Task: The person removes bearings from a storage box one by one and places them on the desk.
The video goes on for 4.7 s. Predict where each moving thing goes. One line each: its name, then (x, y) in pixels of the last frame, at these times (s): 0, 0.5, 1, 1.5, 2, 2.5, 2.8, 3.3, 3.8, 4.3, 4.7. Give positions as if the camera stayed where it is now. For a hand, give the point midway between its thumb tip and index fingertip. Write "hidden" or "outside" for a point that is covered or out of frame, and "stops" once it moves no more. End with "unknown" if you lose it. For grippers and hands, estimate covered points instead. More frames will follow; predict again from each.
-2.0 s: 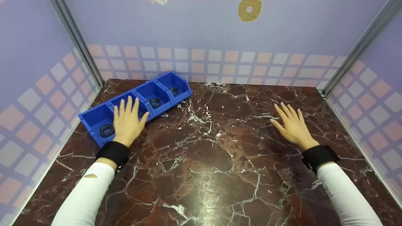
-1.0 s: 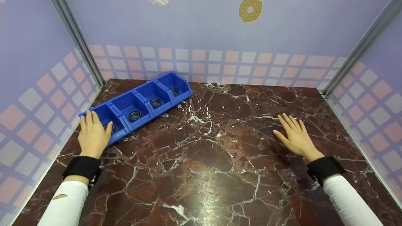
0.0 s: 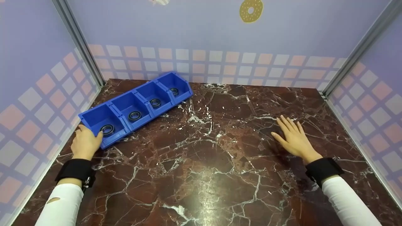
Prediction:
blue four-compartment storage box: (138, 107) (138, 107) (138, 108) (139, 108) (141, 110) (147, 112) (151, 114) (157, 115) (163, 115) (169, 116) (174, 116)
left hand: (89, 126) (93, 130) (93, 130) (94, 130) (95, 131) (99, 130) (102, 129) (107, 128) (111, 126) (115, 124) (121, 122)

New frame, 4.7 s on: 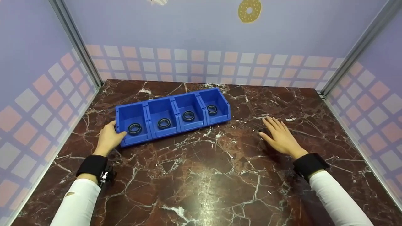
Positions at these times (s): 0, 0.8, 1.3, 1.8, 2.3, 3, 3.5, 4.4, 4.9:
blue four-compartment storage box: (173, 117) (180, 117) (186, 118) (191, 120) (194, 121) (198, 121) (202, 121) (209, 122) (212, 123)
left hand: (120, 123) (127, 123) (132, 122) (136, 122) (139, 122) (142, 121) (146, 120) (153, 119) (156, 118)
right hand: (259, 123) (253, 121) (249, 120) (246, 118) (245, 114) (247, 114) (250, 116) (259, 120) (262, 121)

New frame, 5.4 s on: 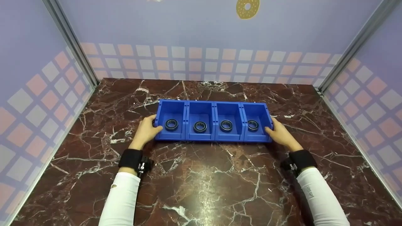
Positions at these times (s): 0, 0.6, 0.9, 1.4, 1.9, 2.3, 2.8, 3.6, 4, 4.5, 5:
right hand: (264, 119) (267, 121) (268, 122) (267, 121) (268, 121) (269, 120) (271, 116) (261, 114) (255, 117) (252, 123) (252, 125)

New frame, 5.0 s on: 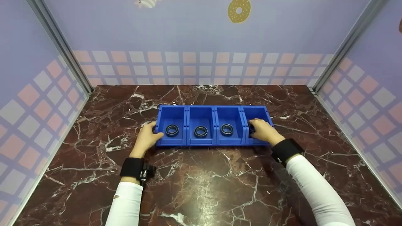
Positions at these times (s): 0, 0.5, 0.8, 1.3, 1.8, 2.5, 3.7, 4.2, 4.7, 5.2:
black ring bearing: (252, 129) (252, 128) (251, 128) (252, 126) (251, 126) (252, 125) (255, 121) (256, 118) (258, 117) (260, 119)
right hand: (248, 127) (248, 127) (248, 127) (248, 127) (247, 128) (248, 126) (249, 120) (250, 118) (252, 117) (254, 119)

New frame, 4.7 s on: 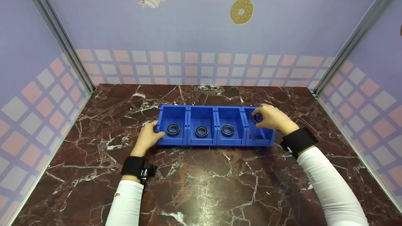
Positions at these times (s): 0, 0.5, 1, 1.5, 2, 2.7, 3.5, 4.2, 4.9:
black ring bearing: (259, 118) (261, 120) (263, 123) (266, 126) (267, 132) (267, 141) (267, 153) (266, 162) (265, 168)
right hand: (252, 118) (255, 120) (257, 123) (260, 126) (260, 132) (260, 141) (259, 153) (259, 161) (258, 169)

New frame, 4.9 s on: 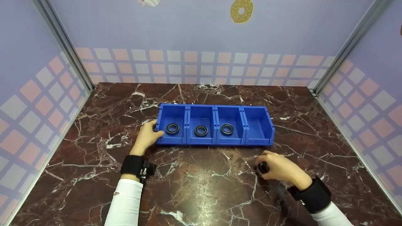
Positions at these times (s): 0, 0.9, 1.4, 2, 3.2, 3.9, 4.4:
right hand: (258, 168) (257, 170) (257, 171) (256, 171) (257, 162) (257, 151) (254, 141)

